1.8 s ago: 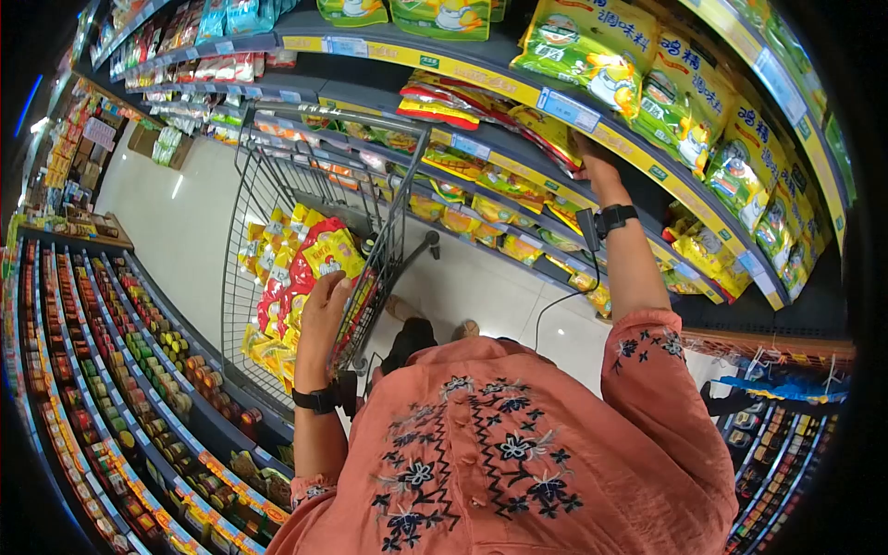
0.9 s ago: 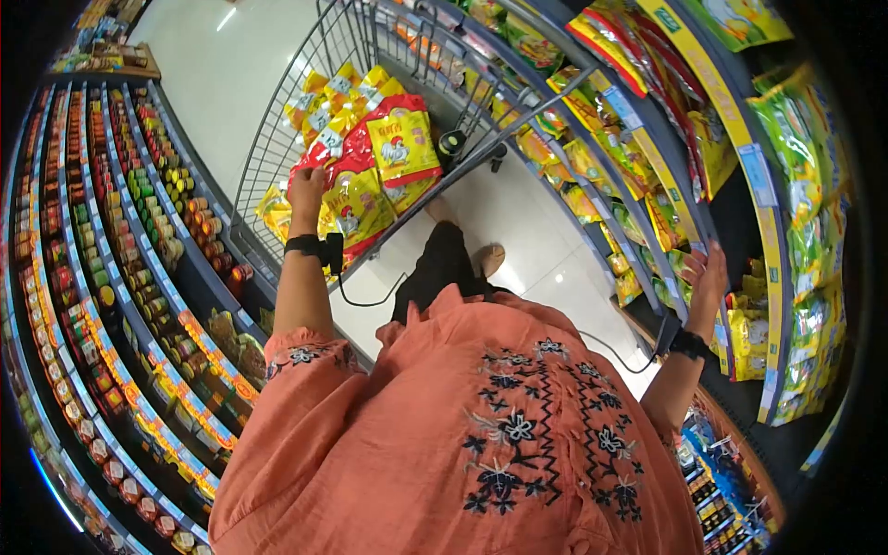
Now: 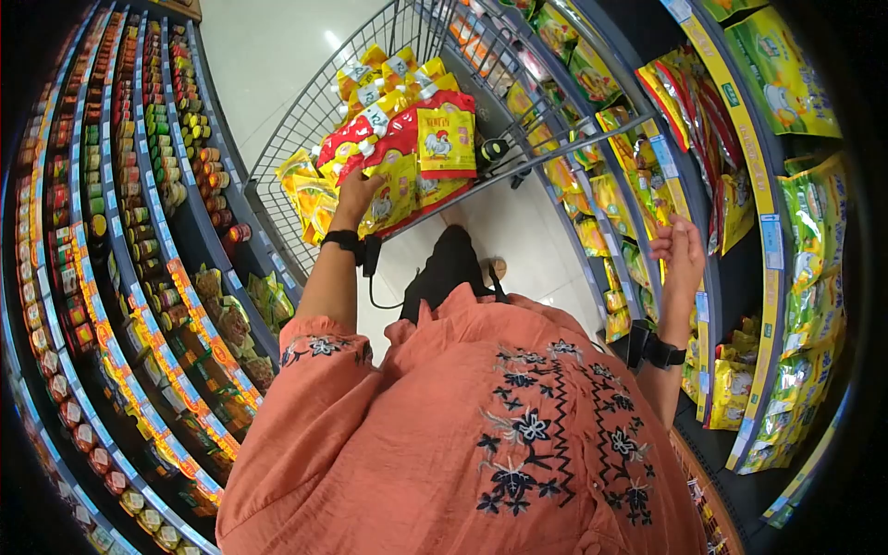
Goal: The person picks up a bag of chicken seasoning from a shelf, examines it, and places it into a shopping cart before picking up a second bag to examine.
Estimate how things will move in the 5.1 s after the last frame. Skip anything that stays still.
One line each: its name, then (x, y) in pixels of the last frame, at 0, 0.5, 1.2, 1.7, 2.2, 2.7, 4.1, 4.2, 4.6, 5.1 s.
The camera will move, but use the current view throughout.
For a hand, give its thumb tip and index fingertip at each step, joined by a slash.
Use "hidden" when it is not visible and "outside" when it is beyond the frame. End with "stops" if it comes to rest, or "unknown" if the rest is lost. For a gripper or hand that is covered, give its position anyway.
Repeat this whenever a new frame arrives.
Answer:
yellow and red chicken seasoning pouch: (390, 186) (433, 232) (591, 306) (634, 324) (657, 337) (680, 331) (647, 362) (652, 381) (664, 399) (663, 304)
left hand: (381, 176)/(372, 174) (421, 159)/(425, 140) (495, 168)/(509, 177) (521, 154)/(513, 163) (570, 203)/(578, 185) (574, 178)/(579, 163) (562, 208)/(608, 222) (581, 217)/(627, 248) (620, 254)/(648, 304) (616, 219)/(646, 268)
right hand: (680, 223)/(668, 217) (570, 203)/(557, 185) (601, 260)/(587, 224) (624, 265)/(609, 231) (679, 264)/(671, 229) outside (696, 276)/(670, 254) (673, 265)/(643, 237) (671, 258)/(635, 247) (674, 248)/(646, 228)

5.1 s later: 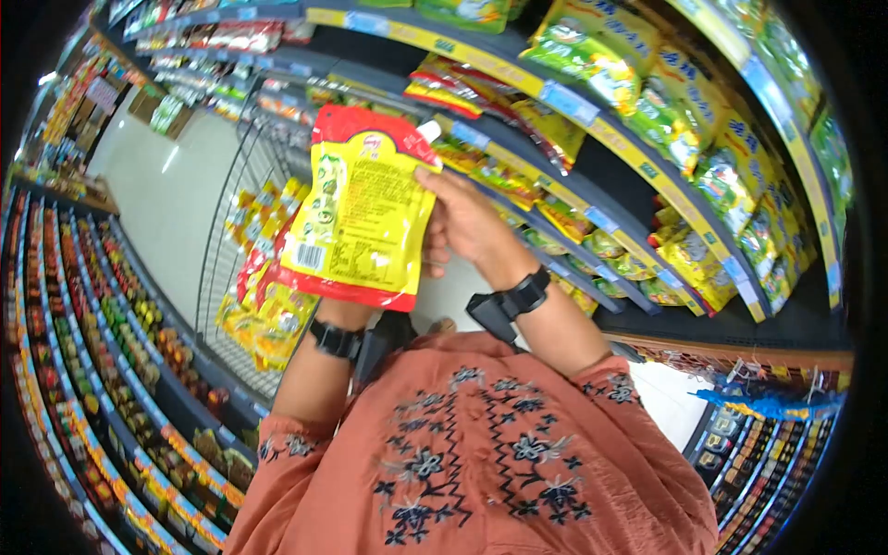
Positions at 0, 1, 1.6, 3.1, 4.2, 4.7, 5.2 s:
yellow and red chicken seasoning pouch: (364, 208) (525, 162) (547, 128) (562, 138) stops
yellow and red chicken seasoning pouch: hidden (320, 224) (320, 224) (321, 234) (315, 215) (389, 198) (399, 206)
left hand: (362, 196)/(429, 212) (420, 182)/(433, 185) (336, 242)/(355, 245) (318, 252)/(316, 260) (270, 250)/(272, 255) (339, 229)/(348, 214) (357, 240)/(342, 220)
right hand: (427, 180)/(406, 187) (548, 185)/(548, 166) (573, 111)/(565, 114) (471, 192)/(466, 205) (364, 201)/(351, 206) (432, 198)/(416, 186) (432, 201)/(424, 190)

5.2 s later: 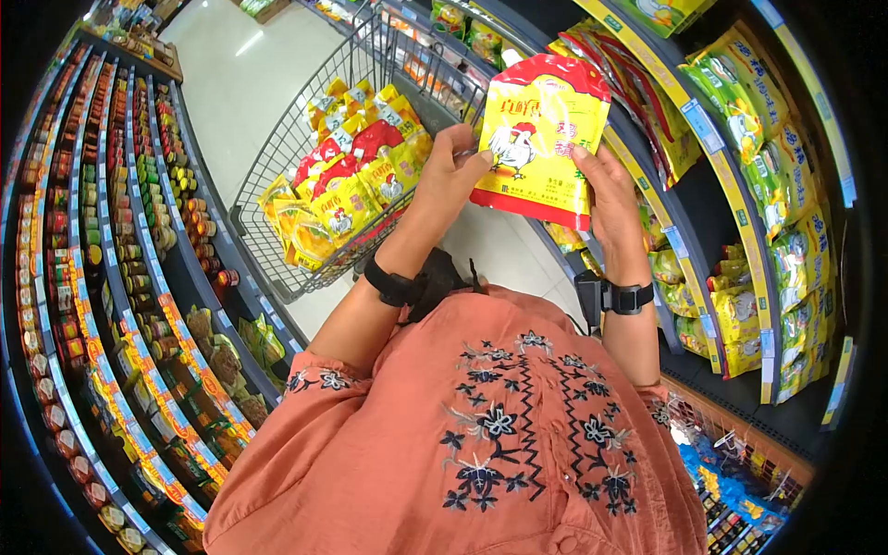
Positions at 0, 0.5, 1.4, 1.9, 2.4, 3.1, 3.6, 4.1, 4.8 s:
yellow and red chicken seasoning pouch: (540, 140) (498, 128) (504, 136) (511, 137) (520, 126) (556, 133) (619, 177) (677, 222) (663, 179)
left hand: (488, 153)/(471, 130) (478, 132)/(512, 132) (437, 128)/(482, 109) (469, 132)/(489, 129) (498, 123)/(508, 124) (555, 136)/(557, 135) (611, 210)/(621, 176) (550, 179)/(545, 163) (501, 193)/(495, 182)
right hand: (577, 149)/(567, 136) (503, 154)/(519, 129) (565, 149)/(557, 136) (572, 149)/(563, 134) (579, 152)/(573, 136) (585, 165)/(574, 147) (625, 190)/(615, 179) (694, 247)/(686, 229) (686, 192)/(684, 186)

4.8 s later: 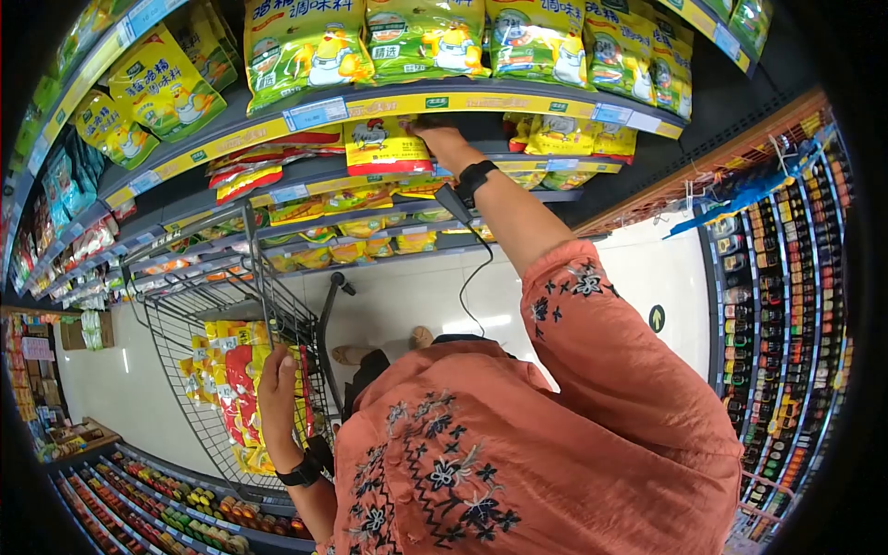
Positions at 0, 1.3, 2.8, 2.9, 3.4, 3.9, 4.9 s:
yellow and red chicken seasoning pouch: (387, 146) (399, 125) stops
yellow and red chicken seasoning pouch: (263, 429) (263, 429) (275, 427) (272, 428) (206, 454) (207, 389) (221, 332)
left hand: (289, 361)/(286, 350) (207, 416)/(216, 410) (262, 437)/(269, 440) (260, 437)/(265, 439) (202, 475)/(204, 474) (183, 409)/(182, 398) (210, 356)/(213, 339)
right hand: (409, 128)/(407, 123) (370, 173)/(363, 171) (243, 336)/(249, 338) (244, 337)/(250, 339) (238, 350)/(245, 351) (223, 358)/(226, 355) (249, 302)/(245, 304)

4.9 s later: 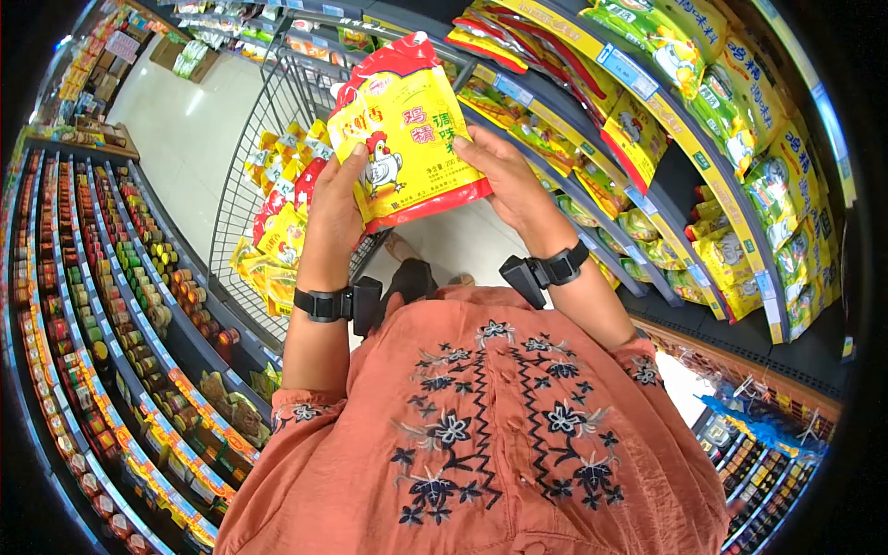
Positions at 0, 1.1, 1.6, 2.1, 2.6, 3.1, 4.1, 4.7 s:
yellow and red chicken seasoning pouch: (407, 136) (383, 142) (294, 188) (290, 202) (297, 200) (330, 189) (344, 189) (269, 155)
left hand: (361, 145)/(374, 135) (334, 154)/(357, 148) (294, 187)/(343, 148) (293, 193)/(344, 157) (285, 197)/(337, 153) (310, 186)/(377, 149) (332, 167)/(416, 159) (270, 118)/(305, 84)
right hand: (460, 139)/(441, 136) (432, 144)/(419, 141) (323, 287)/(306, 227) (333, 298)/(317, 276) (366, 264)/(355, 247) (405, 237)/(397, 224) (424, 113)/(409, 130) (436, 124)/(423, 121)

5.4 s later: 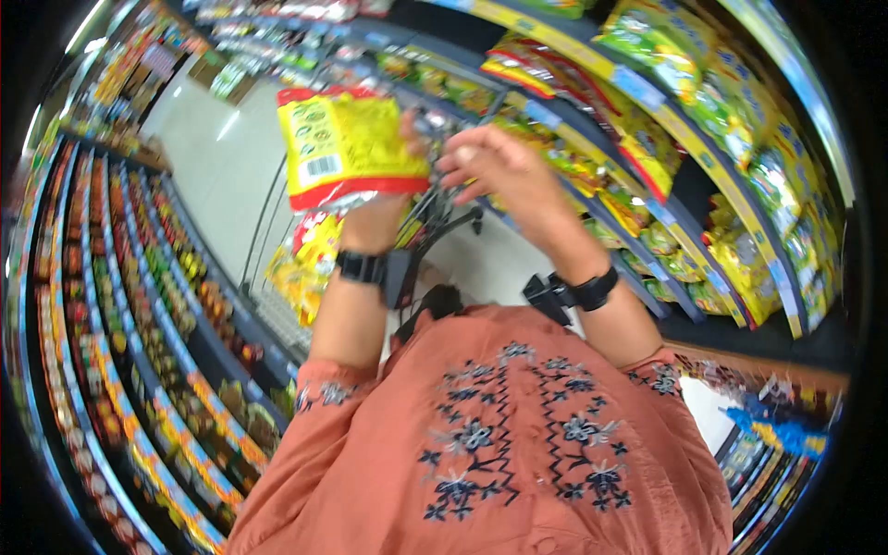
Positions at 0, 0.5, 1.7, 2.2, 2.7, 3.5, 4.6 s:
yellow and red chicken seasoning pouch: (351, 146) (515, 136) (617, 145) (647, 152) (666, 152) (656, 158) (572, 104)
left hand: (340, 123)/(374, 103) (454, 135)/(447, 132) (552, 195)/(550, 201) (531, 179)/(534, 194) (440, 179)/(453, 195) (374, 203)/(388, 218) (365, 216)/(362, 223)
right hand: (462, 149)/(449, 145) (520, 190)/(516, 163) (619, 197)/(610, 177) (652, 200)/(643, 182) (687, 175)/(680, 170) (675, 171)/(679, 192) (455, 141)/(453, 145)

